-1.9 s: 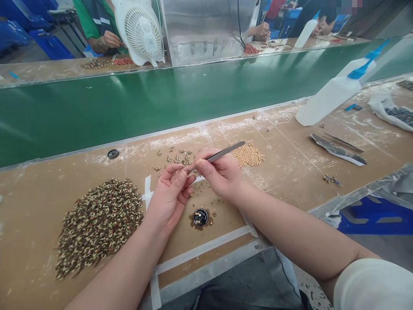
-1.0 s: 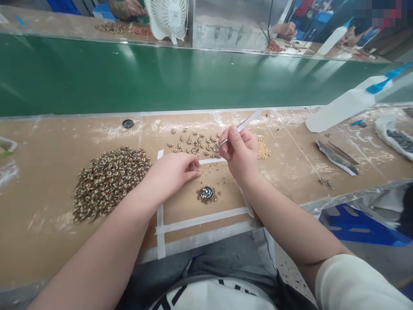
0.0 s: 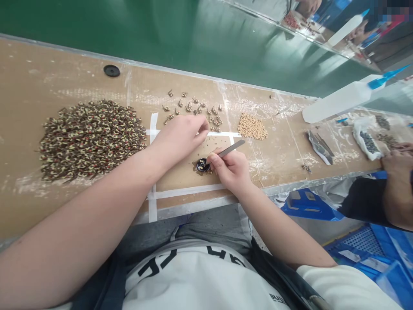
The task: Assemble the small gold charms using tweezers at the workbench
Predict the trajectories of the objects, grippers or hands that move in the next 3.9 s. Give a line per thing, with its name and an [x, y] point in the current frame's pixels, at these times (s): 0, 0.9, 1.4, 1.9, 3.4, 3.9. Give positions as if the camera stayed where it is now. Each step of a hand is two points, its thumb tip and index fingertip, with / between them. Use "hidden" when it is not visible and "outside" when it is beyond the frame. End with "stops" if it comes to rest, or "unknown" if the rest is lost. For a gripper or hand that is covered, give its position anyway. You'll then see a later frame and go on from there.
metal tweezers: [224, 152] [236, 122] [238, 121] [237, 121] [242, 121] [243, 121]
left hand: [203, 132]/[205, 135] [211, 140]/[210, 134] [211, 140]/[210, 133] [210, 139]/[209, 132] [210, 137]/[207, 130] [212, 140]/[209, 123]
right hand: [210, 153]/[208, 165] [229, 114]/[221, 130] [227, 113]/[220, 131] [228, 113]/[221, 131] [233, 111]/[222, 130] [234, 112]/[224, 129]

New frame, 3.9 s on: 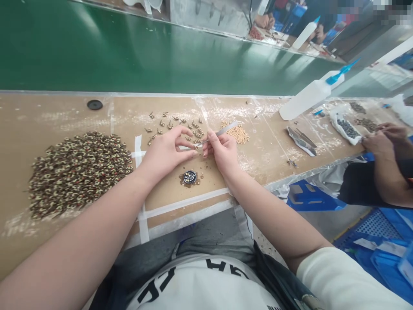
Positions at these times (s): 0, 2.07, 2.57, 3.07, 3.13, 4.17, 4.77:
metal tweezers: [218, 133] [216, 162] [244, 132] [238, 133] [237, 134] [209, 129] [207, 121]
small gold charm: hidden hidden hidden [155, 139] [160, 130] [185, 138] [185, 136]
left hand: [195, 154]/[190, 139] [127, 161]/[119, 171] [131, 161]/[125, 161] [157, 145]/[150, 140] [162, 137]/[155, 133] [186, 136]/[186, 145] [187, 134]/[186, 145]
right hand: [207, 128]/[204, 142] [204, 164]/[208, 174] [236, 128]/[231, 138] [227, 132]/[225, 141] [226, 132]/[225, 141] [194, 127]/[190, 137] [201, 117]/[194, 131]

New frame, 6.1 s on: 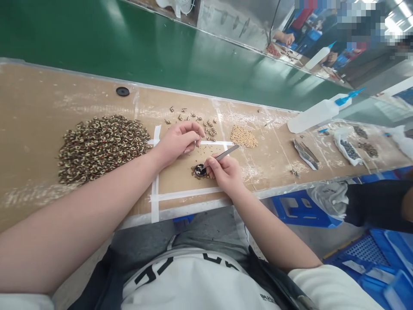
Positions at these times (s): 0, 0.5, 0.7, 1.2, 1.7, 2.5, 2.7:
metal tweezers: [220, 157] [221, 158] [234, 144] [229, 131] stops
small gold charm: [201, 138] [203, 136] [206, 138] [207, 141] stops
right hand: [208, 157]/[204, 169] [208, 157]/[208, 169] [226, 139]/[218, 153] [226, 123]/[218, 136] [224, 123]/[217, 136] stops

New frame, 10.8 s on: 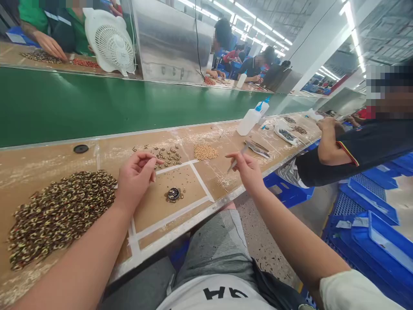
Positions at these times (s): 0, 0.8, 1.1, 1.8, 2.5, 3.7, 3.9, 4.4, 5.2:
metal tweezers: [237, 158] [212, 156] [212, 155] [185, 148] [179, 161] [185, 152] [184, 150] [186, 147] [184, 150]
small gold charm: hidden [162, 161] [164, 162] [165, 162] [159, 160] [169, 167] [171, 167] [167, 162] [166, 162]
left hand: [157, 161]/[154, 161] [160, 159]/[159, 165] [162, 161]/[163, 166] [165, 159]/[166, 168] [158, 157]/[159, 163] [170, 162]/[169, 172] [172, 163]/[171, 173] [165, 158]/[163, 167] [163, 156]/[162, 166]
right hand: [235, 152]/[226, 161] [205, 154]/[206, 158] [205, 154]/[206, 157] [176, 148]/[173, 155] [171, 166]/[181, 170] [179, 152]/[179, 161] [181, 146]/[180, 157] [180, 145]/[178, 154] [175, 149]/[173, 156]

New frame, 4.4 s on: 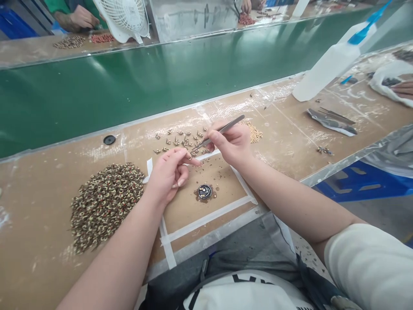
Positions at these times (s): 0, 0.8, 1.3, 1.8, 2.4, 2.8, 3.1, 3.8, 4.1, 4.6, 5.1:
metal tweezers: [218, 133] [214, 137] [215, 139] [214, 135] [213, 135] [213, 135] [218, 130] [223, 180] [221, 181] [224, 178] [219, 177]
small gold charm: [192, 153] [191, 153] [190, 153] [189, 152] [189, 153] [189, 153] [188, 154] [188, 154] [192, 152] [194, 151] [201, 157]
left hand: [190, 149]/[188, 159] [186, 147]/[187, 158] [187, 146]/[189, 158] [188, 147]/[190, 158] [188, 148]/[190, 158] [188, 147]/[190, 159] [186, 146]/[187, 158] [190, 152]/[178, 155] [194, 149]/[185, 155] [196, 151]/[188, 151] [202, 156]/[198, 156]
right hand: [208, 131]/[205, 142] [202, 139]/[199, 145] [200, 141]/[199, 147] [203, 134]/[201, 145] [204, 135]/[201, 142] [203, 134]/[201, 142] [211, 123]/[206, 137] [212, 182]/[214, 190] [209, 184]/[211, 191] [211, 179]/[214, 186] [208, 178]/[211, 185]

